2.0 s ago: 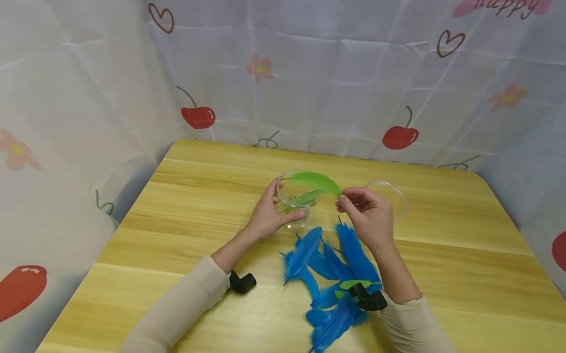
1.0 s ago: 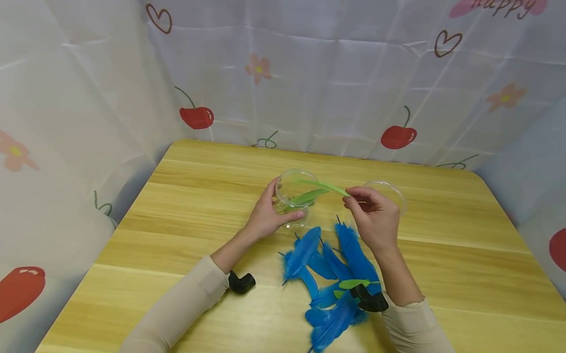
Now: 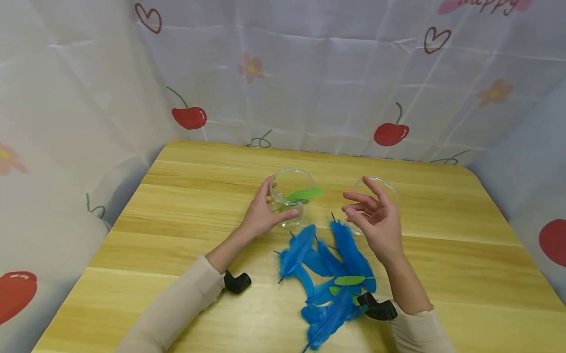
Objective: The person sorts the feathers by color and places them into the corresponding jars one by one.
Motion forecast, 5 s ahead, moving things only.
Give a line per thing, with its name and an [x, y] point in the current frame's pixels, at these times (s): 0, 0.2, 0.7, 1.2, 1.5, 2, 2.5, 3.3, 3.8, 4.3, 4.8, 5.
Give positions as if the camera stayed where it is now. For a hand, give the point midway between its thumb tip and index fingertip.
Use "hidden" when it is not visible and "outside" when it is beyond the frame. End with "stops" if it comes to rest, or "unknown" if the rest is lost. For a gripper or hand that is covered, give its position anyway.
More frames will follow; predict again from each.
small green feather: [350, 280] [350, 280] [350, 280] [350, 280] [350, 280] [351, 279] [352, 272] [353, 262] [338, 235] [308, 195] [298, 194] [288, 197]
right hand: [356, 196] [359, 210] [368, 252] [378, 273] [377, 278] [377, 277] [376, 279] [380, 276] [365, 255] [333, 223] [315, 211] [313, 208]

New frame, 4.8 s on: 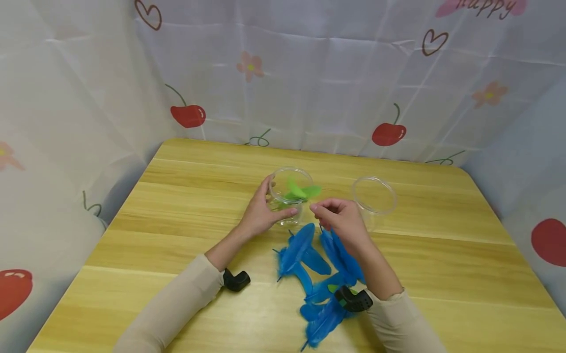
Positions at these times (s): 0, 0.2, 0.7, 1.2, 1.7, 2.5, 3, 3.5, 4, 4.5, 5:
small green feather: [298, 192] [288, 195] [288, 247] [288, 247] [288, 247] [284, 247] [290, 241] [304, 230] [314, 205] [313, 185] [290, 182]
right hand: [315, 209] [313, 206] [307, 209] [310, 215] [307, 235] [298, 243] [303, 239] [320, 226] [333, 204] [331, 183] [320, 179]

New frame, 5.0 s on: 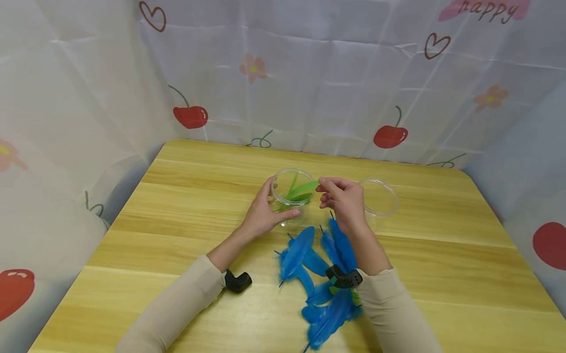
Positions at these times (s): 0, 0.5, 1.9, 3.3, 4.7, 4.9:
small green feather: [293, 183] [277, 186] stops
right hand: [323, 180] [326, 182] [360, 207] [380, 258] [376, 300] [376, 302]

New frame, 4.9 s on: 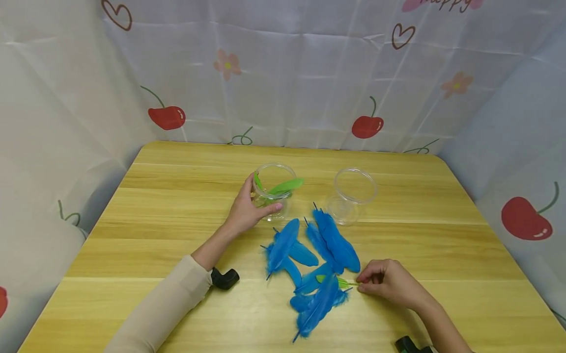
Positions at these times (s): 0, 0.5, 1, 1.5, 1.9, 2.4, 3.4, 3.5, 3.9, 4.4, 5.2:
green feather: [337, 282] [337, 281] [337, 276] [346, 256] [328, 244] [311, 212] [289, 182] [289, 182] [285, 182] [278, 190] [273, 191]
right hand: [359, 286] [359, 288] [361, 287] [367, 274] [350, 263] [333, 236] [309, 206] [307, 205] [304, 201] [298, 195] [303, 192]

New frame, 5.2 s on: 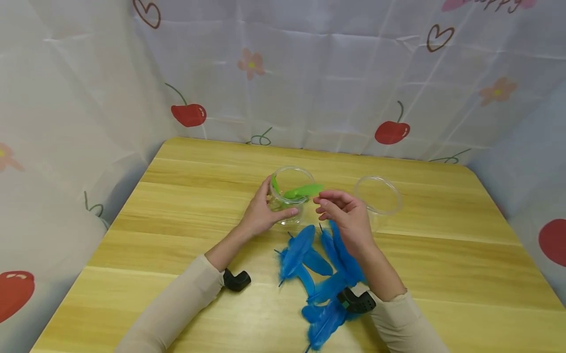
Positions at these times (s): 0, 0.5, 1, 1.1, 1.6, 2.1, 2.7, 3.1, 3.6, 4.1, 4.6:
right hand: [323, 198] [338, 199] [349, 203] [350, 203] [357, 204] [371, 206] [384, 204] [395, 201] [404, 201] stops

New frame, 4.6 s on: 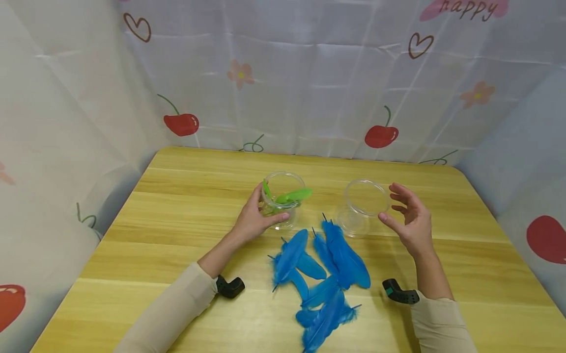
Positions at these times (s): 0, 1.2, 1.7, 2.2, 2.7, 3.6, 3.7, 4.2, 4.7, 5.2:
left hand: [279, 196] [280, 197] [280, 197] [280, 197] [274, 201] [266, 227] [266, 232] [275, 247] [277, 259] [278, 275]
right hand: [390, 200] [380, 202] [374, 204] stops

